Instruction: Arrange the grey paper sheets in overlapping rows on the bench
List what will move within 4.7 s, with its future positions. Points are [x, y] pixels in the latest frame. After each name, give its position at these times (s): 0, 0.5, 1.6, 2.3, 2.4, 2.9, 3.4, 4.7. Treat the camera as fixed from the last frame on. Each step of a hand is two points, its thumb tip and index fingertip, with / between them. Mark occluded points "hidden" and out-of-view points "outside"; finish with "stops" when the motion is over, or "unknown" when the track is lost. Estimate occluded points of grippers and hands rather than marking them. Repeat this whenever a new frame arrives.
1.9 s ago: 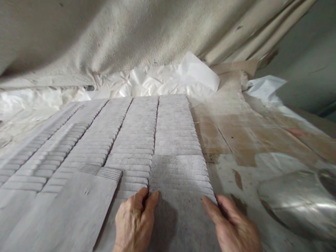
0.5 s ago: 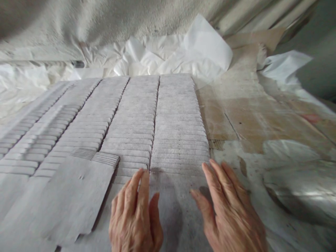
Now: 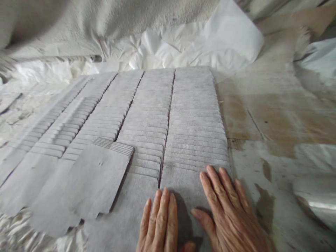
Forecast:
stack of grey paper sheets: [195, 206] [195, 206] [197, 187] [197, 190] [197, 190] [198, 194] [197, 197] [197, 201]
left hand: [184, 232]/[172, 200] [188, 197]/[178, 166] [172, 155]/[162, 161] [167, 159]/[159, 169] [167, 160]/[160, 170] [168, 156]/[173, 146] [168, 157]/[169, 148] [168, 159]/[162, 166]
right hand: [198, 210]/[202, 176] [201, 200]/[207, 167] [223, 164]/[232, 179] [225, 174]/[236, 193] [225, 174]/[236, 194] [231, 168]/[222, 153] [229, 170]/[231, 176] [226, 177]/[230, 190]

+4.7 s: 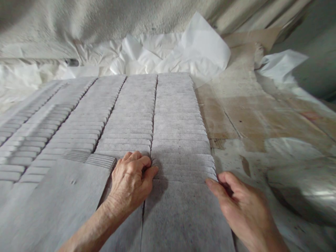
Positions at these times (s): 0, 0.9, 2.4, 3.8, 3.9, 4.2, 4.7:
stack of grey paper sheets: [185, 208] [184, 213] [185, 217] [185, 230] stops
left hand: [154, 166]/[147, 174] [157, 173]/[157, 163] [153, 177]/[148, 186] [154, 180]/[154, 167] [154, 181]/[155, 171] [154, 180]/[157, 167] [153, 179]/[145, 186]
right hand: [211, 177]/[216, 190] [210, 176]/[205, 161] [213, 179]/[218, 193] [214, 186]/[209, 180] [213, 186]/[211, 183] [211, 183]/[204, 169] [211, 190]/[227, 205]

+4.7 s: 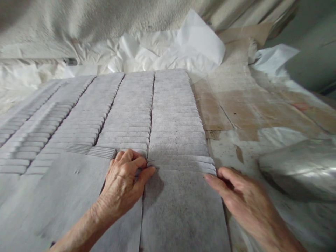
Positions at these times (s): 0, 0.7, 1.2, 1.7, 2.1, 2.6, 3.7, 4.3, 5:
stack of grey paper sheets: [183, 208] [183, 209] [183, 211] [183, 210] [185, 209] [184, 211] [184, 219] [184, 219] [185, 230]
left hand: [153, 167]/[146, 174] [150, 168]/[146, 173] [155, 177]/[157, 162] [158, 175]/[148, 176] [154, 170]/[143, 184] [154, 172]/[144, 183] [155, 181]/[152, 177] [150, 178]/[142, 190] [152, 184]/[143, 194]
right hand: [206, 174]/[221, 188] [206, 174]/[220, 189] [211, 176]/[203, 164] [206, 178]/[208, 170] [209, 177]/[224, 194] [212, 176]/[224, 193] [210, 184]/[211, 184] [216, 186]/[227, 207] [217, 188]/[226, 207]

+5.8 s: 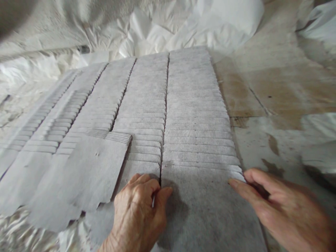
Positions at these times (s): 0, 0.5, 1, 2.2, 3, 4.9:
stack of grey paper sheets: [207, 213] [206, 214] [208, 213] [204, 215] [204, 221] [216, 211]
left hand: [165, 185]/[157, 204] [164, 186]/[156, 203] [163, 184]/[157, 200] [164, 183]/[180, 163] [165, 178]/[160, 189] unknown
right hand: [241, 176]/[254, 198] [240, 179]/[254, 200] [244, 180]/[256, 201] [242, 189]/[233, 197] [241, 191]/[255, 212] unknown

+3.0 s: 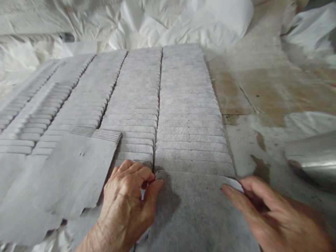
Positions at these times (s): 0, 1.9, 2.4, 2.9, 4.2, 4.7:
stack of grey paper sheets: [197, 218] [211, 207] stops

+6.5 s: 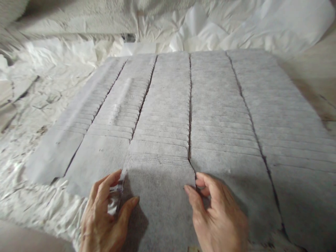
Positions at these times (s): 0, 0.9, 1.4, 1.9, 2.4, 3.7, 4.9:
stack of grey paper sheets: [158, 204] [145, 181] [145, 181] [145, 181] [145, 181] [145, 181] [130, 204]
single grey paper sheet: [160, 209] [201, 209] [224, 209] [229, 204] [228, 206] [231, 198] [231, 198]

